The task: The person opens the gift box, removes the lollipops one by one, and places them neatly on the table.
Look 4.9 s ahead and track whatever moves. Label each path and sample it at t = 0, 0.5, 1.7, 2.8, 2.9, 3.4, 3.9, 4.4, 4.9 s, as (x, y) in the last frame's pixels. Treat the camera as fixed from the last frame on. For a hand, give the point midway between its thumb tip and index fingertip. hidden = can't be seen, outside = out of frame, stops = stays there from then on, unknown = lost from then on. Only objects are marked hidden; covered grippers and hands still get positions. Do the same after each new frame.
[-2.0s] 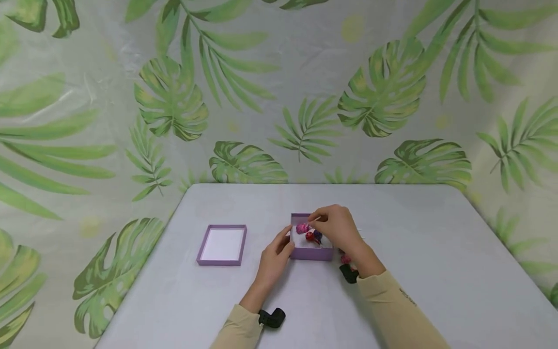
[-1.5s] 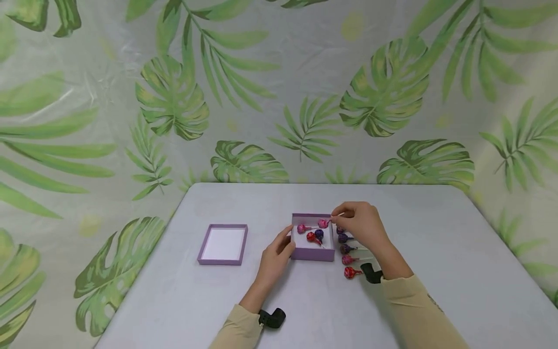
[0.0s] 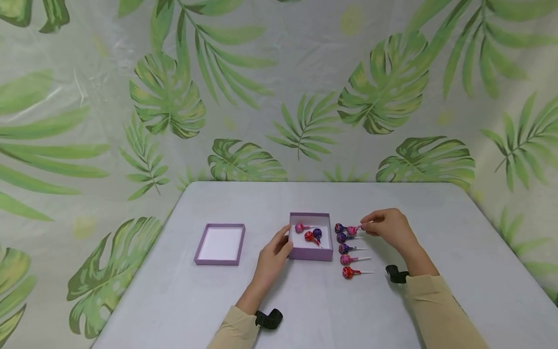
right hand: (365, 222) (366, 226) (372, 231) (369, 215) (364, 214) (341, 216) (321, 222) (308, 231) (309, 239)

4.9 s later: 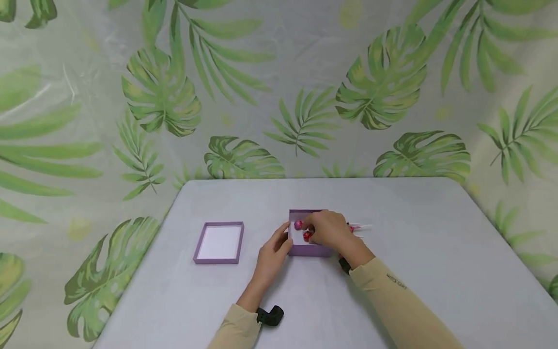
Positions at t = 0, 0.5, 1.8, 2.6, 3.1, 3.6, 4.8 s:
red lollipop: (308, 236) (308, 236) (309, 221) (335, 221) (348, 229) (350, 235) (356, 239)
right hand: (309, 235) (309, 237) (316, 218) (343, 217) (355, 224) (357, 231) (375, 238)

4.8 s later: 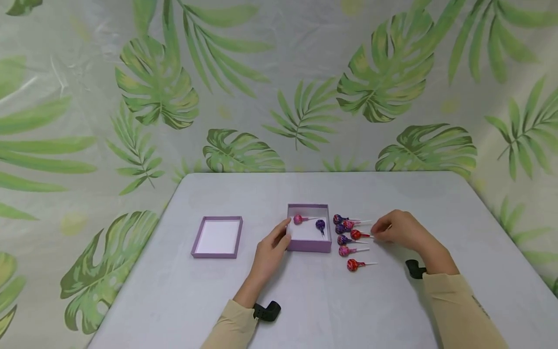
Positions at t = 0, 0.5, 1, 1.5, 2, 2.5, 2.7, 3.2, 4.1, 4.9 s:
right hand: (375, 234) (374, 236) (372, 235) (372, 226) (363, 222) (338, 216) (328, 215) (317, 220) (322, 227) (317, 227)

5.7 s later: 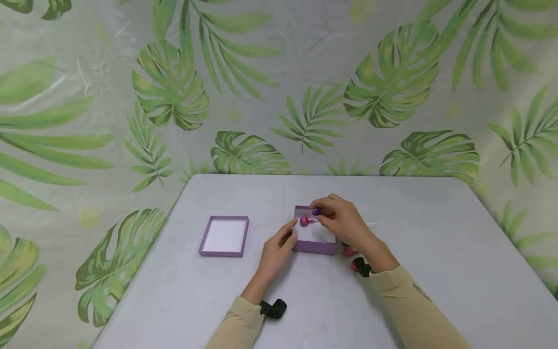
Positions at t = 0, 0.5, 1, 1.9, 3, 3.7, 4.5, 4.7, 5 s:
dark purple lollipop: (316, 211) (322, 208) (335, 215) (352, 235) (358, 245) stops
right hand: (317, 212) (324, 208) (341, 217) (357, 233) (367, 243) (369, 245) (377, 249) (379, 246) (380, 238)

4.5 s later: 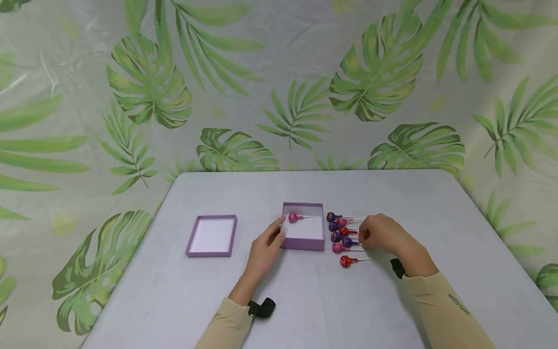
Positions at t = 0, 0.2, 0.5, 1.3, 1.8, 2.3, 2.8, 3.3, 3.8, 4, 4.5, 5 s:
right hand: (365, 243) (367, 240) (368, 232) (351, 220) (328, 208) (304, 204) (292, 207) (295, 216) (296, 223) (293, 223) (294, 217) (301, 212)

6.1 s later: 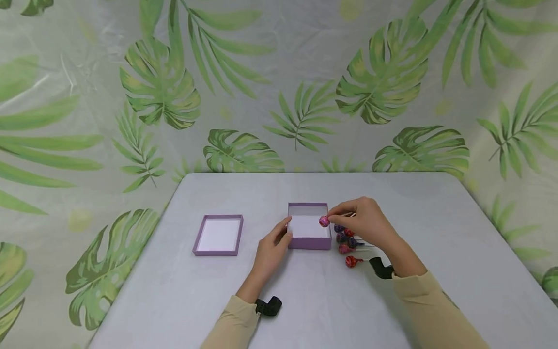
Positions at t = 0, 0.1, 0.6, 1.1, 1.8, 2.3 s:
pink lollipop: (324, 221) (327, 222) (339, 233) (350, 245) (355, 252) (358, 253)
right hand: (331, 218) (334, 220) (347, 230) (357, 239) (361, 248) (364, 250)

